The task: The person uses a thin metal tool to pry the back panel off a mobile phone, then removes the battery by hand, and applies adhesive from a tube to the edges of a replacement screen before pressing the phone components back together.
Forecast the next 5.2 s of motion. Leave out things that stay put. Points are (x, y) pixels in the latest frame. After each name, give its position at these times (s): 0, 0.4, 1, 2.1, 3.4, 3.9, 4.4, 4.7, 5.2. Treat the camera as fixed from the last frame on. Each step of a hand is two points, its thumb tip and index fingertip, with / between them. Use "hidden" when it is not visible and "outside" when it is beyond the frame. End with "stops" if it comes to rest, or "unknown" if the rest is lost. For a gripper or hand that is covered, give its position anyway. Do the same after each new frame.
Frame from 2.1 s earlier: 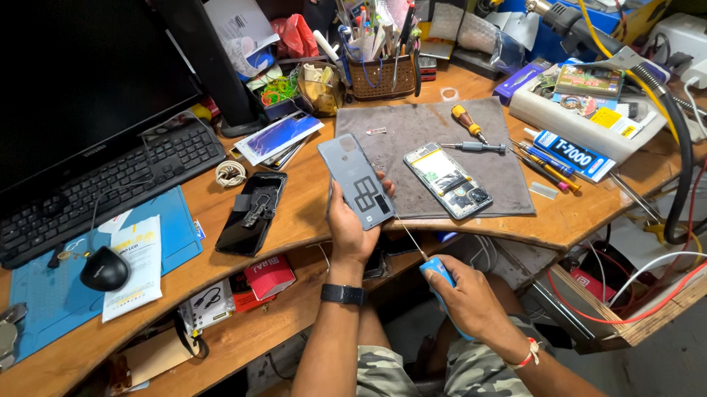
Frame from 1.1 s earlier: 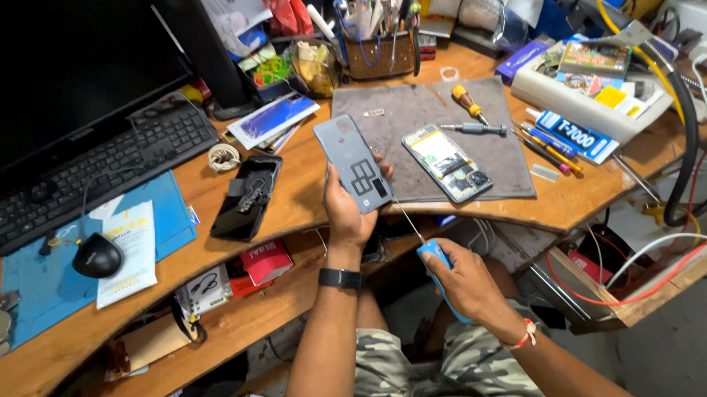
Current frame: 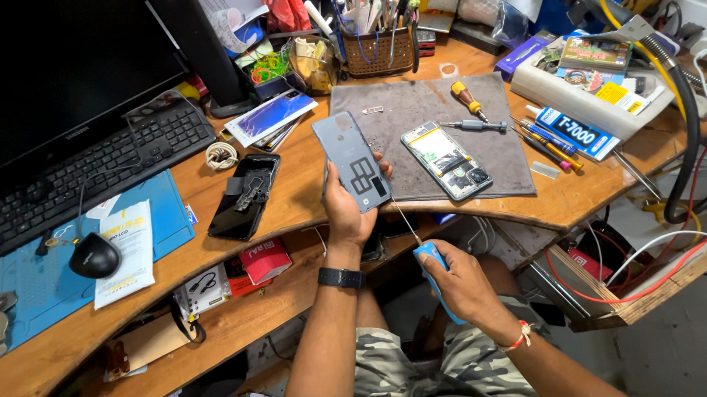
gray phone back cover: (351, 161) (357, 159) (359, 158) (359, 159) (359, 165) (357, 163) (347, 173) stops
blue rotary tool with thin metal rod: (436, 272) (438, 273) (439, 277) (444, 275) (450, 273) (474, 298) (434, 284) (428, 286) (428, 285)
left hand: (326, 164)/(359, 148) (335, 161)/(373, 152) (338, 163)/(375, 152) (337, 162)/(374, 152) (333, 165)/(368, 149) (324, 165)/(368, 149) (323, 166)/(363, 149) stops
right hand: (420, 255)/(419, 260) (421, 254)/(423, 264) (420, 251)/(423, 269) (425, 250)/(428, 265) (429, 251)/(434, 263) (456, 287)/(465, 270) (417, 276)/(417, 258) (411, 280)/(412, 265) (411, 279)/(410, 265)

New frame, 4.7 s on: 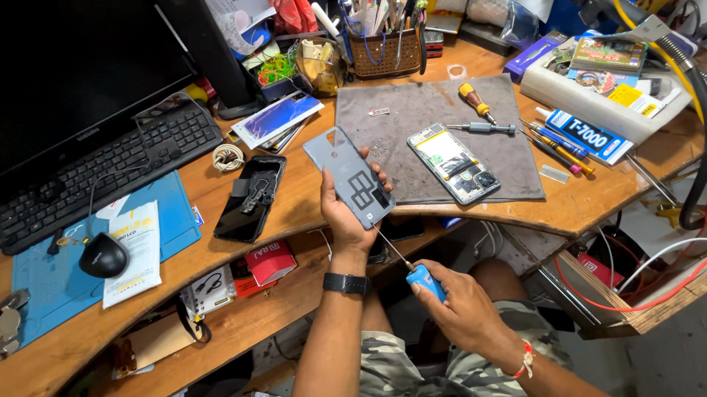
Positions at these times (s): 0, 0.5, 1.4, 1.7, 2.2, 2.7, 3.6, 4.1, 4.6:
blue rotary tool with thin metal rod: (433, 292) (432, 291) (429, 294) (432, 293) (425, 294) (420, 297) (413, 293) (410, 290) (403, 284)
left hand: (322, 170)/(366, 150) (321, 170)/(365, 150) (318, 171)/(361, 151) (319, 171)/(362, 152) (312, 176)/(361, 151) (300, 184)/(358, 153) stops
right hand: (416, 285)/(416, 270) (416, 285)/(414, 270) (412, 290)/(413, 274) (415, 288)/(416, 272) (410, 292)/(411, 270) (405, 293)/(408, 272) (398, 290)/(401, 272) (395, 287)/(395, 268) (387, 281)/(391, 262)

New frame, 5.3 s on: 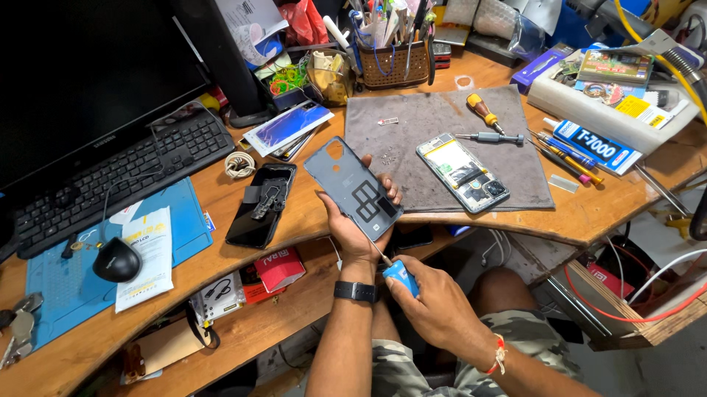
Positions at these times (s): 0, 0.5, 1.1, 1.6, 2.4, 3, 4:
blue rotary tool with thin metal rod: (407, 285) (405, 283) (399, 272) (399, 272) (411, 285) (398, 270) (397, 272)
left hand: (313, 190)/(369, 157) (313, 190)/(371, 157) (316, 191)/(374, 159) (317, 190)/(375, 159) (315, 187)/(374, 158) (319, 188)/(376, 159) (351, 174)/(373, 190)
right hand: (391, 281)/(393, 266) (391, 280)/(392, 262) (382, 265)/(384, 252) (383, 266)/(386, 252) (397, 283)/(402, 261) (383, 265)/(386, 248) (379, 272)/(382, 251)

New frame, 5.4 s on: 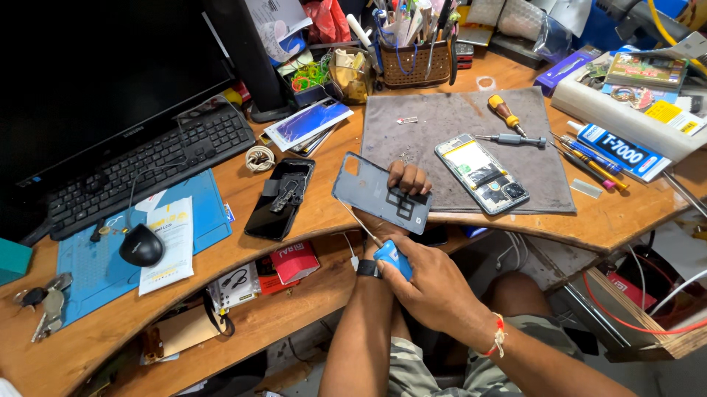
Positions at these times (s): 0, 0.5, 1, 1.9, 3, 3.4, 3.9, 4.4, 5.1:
gray phone back cover: (381, 193) (381, 193) (381, 195) (441, 241) (287, 238) (416, 302) (420, 255) (387, 228) (382, 224)
blue rotary tool with thin metal rod: (399, 266) (397, 264) (394, 272) (479, 279) (464, 336) (494, 286) (542, 264) (489, 368) (477, 368)
left hand: (354, 178)/(388, 186) (349, 187)/(388, 187) (355, 184)/(388, 187) (436, 178)/(454, 187) (284, 163)/(302, 182) (408, 214)/(422, 216) (374, 210)/(440, 212) (333, 204)/(389, 182) (325, 204)/(382, 177)
right hand: (382, 265)/(385, 248) (380, 263)/(377, 256) (378, 274)/(380, 250) (471, 262)/(458, 242) (455, 332)/(445, 305) (470, 274)/(472, 243) (527, 240)/(516, 229) (482, 358)/(465, 343) (467, 358)/(451, 349)

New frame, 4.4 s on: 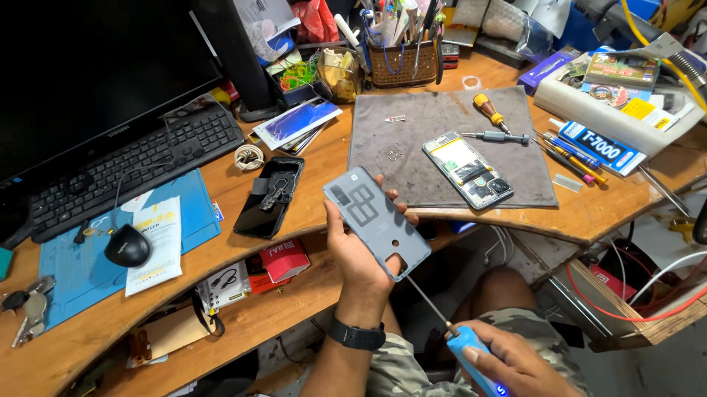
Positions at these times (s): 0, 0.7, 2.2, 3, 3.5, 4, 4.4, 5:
gray phone back cover: (377, 224) (371, 220) (372, 208) (410, 144) (411, 153) stops
blue rotary tool with thin metal rod: (477, 360) (466, 360) (468, 359) (477, 283) (462, 274) (468, 275) (465, 282) (458, 281)
left hand: (323, 201)/(378, 178) (315, 201)/(371, 173) (317, 194)/(373, 163) (366, 127)/(409, 107) (361, 141)/(409, 120) stops
right hand: (470, 350)/(454, 336) (456, 350)/(441, 343) (451, 345)/(440, 345) (459, 258)/(456, 270) (445, 252)/(445, 261) (451, 254)/(448, 261) (449, 260)/(446, 265) (442, 259)/(442, 264)

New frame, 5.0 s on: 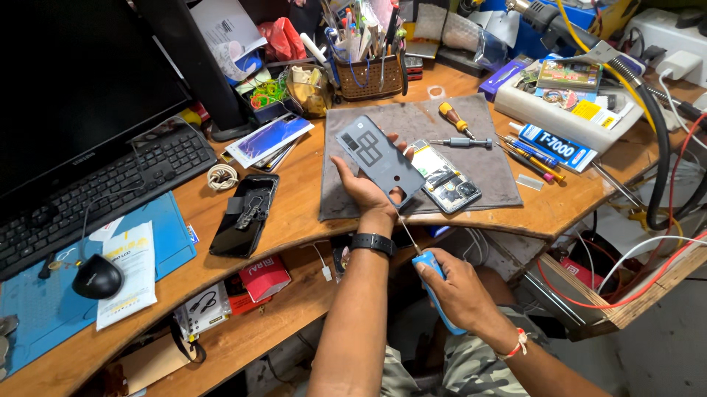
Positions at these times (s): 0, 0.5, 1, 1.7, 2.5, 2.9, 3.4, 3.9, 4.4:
gray phone back cover: (381, 161) (383, 164) (380, 165) (376, 173) (369, 176) (371, 178) stops
blue rotary tool with thin metal rod: (435, 285) (433, 267) (428, 266) (423, 260) (419, 266) (417, 262) (416, 263) (414, 266) (418, 262)
left hand: (328, 158)/(376, 129) (332, 153)/(383, 126) (330, 156)/(385, 124) (364, 154)/(385, 161) (363, 155)/(378, 169) stops
right hand: (417, 264)/(419, 269) (415, 248)/(418, 255) (410, 248)/(409, 245) (408, 254)/(408, 250) (404, 260)/(405, 256) (402, 257)/(403, 255) (401, 256)/(402, 253) (398, 259)/(397, 256) (403, 257)/(406, 251)

